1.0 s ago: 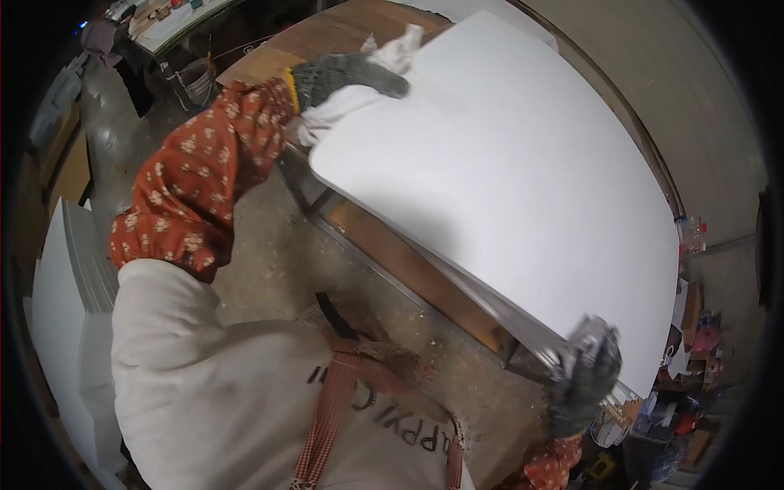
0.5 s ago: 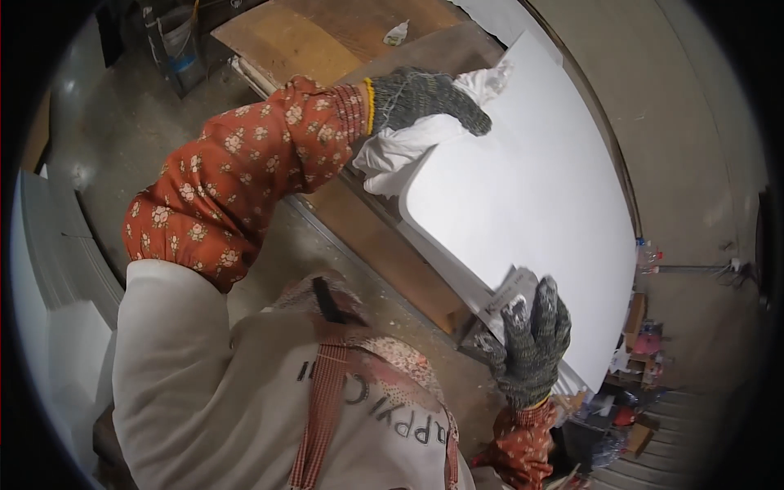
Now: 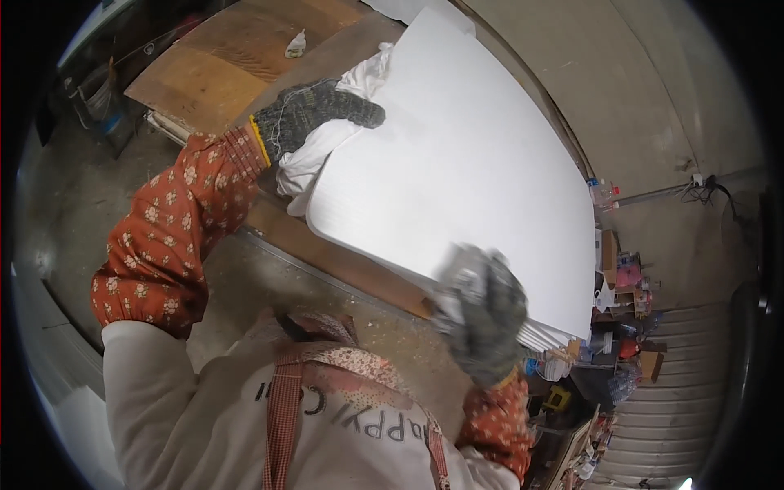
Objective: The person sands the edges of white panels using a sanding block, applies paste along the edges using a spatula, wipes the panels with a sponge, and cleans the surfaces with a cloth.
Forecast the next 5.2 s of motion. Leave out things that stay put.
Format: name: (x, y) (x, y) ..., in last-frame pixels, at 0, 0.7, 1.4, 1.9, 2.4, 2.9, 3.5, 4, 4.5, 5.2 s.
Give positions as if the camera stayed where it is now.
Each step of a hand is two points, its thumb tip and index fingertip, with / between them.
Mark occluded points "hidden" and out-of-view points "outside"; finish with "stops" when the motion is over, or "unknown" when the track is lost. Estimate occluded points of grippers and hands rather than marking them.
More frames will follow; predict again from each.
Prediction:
white wiping cloth: (331, 129) (297, 211) (365, 188) (424, 205) (423, 245) (412, 202) (368, 8) (488, 44) (480, 76) (476, 50)
grey sanding block: (456, 279) (342, 279) (418, 117) (436, 74) (438, 24) (436, 20) (372, 294) (486, 302) (499, 298) (443, 87)
left hand: (406, 120)/(411, 62) (282, 166)/(319, 175) (386, 203)/(405, 190) (406, 215)/(412, 216) (411, 249)/(406, 253) (411, 211)/(426, 220) outside/(399, 16) (489, 102)/(490, 112) (472, 104)/(482, 117) (472, 61)/(477, 41)
right hand: (438, 311)/(455, 271) (352, 334)/(332, 287) (416, 149)/(417, 113) (420, 92)/(432, 61) (437, 42)/(440, 30) (427, 32)/(437, 25) (327, 313)/(387, 284) (436, 312)/(496, 314) (443, 307)/(509, 298) (426, 99)/(445, 95)

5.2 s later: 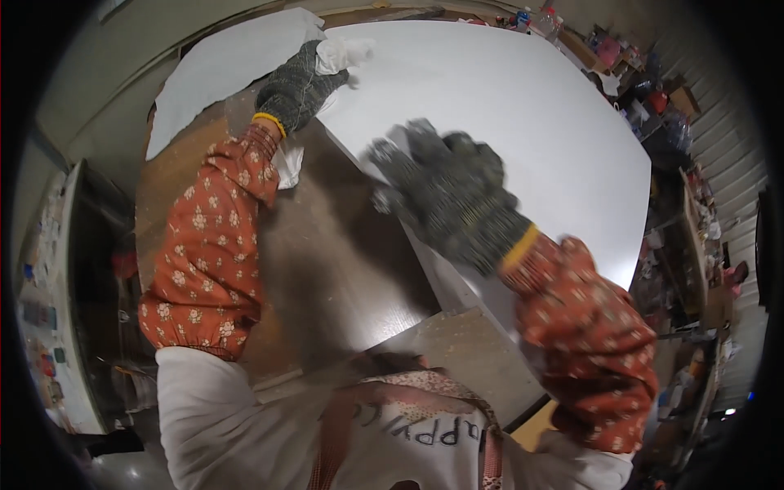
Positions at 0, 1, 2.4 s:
white wiping cloth: (333, 61) (336, 55) (297, 63)
grey sanding block: (390, 165) (347, 117) (425, 231)
left hand: (346, 78)/(320, 50) (339, 65)/(328, 46) (295, 71)/(284, 44)
right hand: (396, 199)/(399, 169) (371, 140)/(370, 115) (424, 253)/(428, 218)

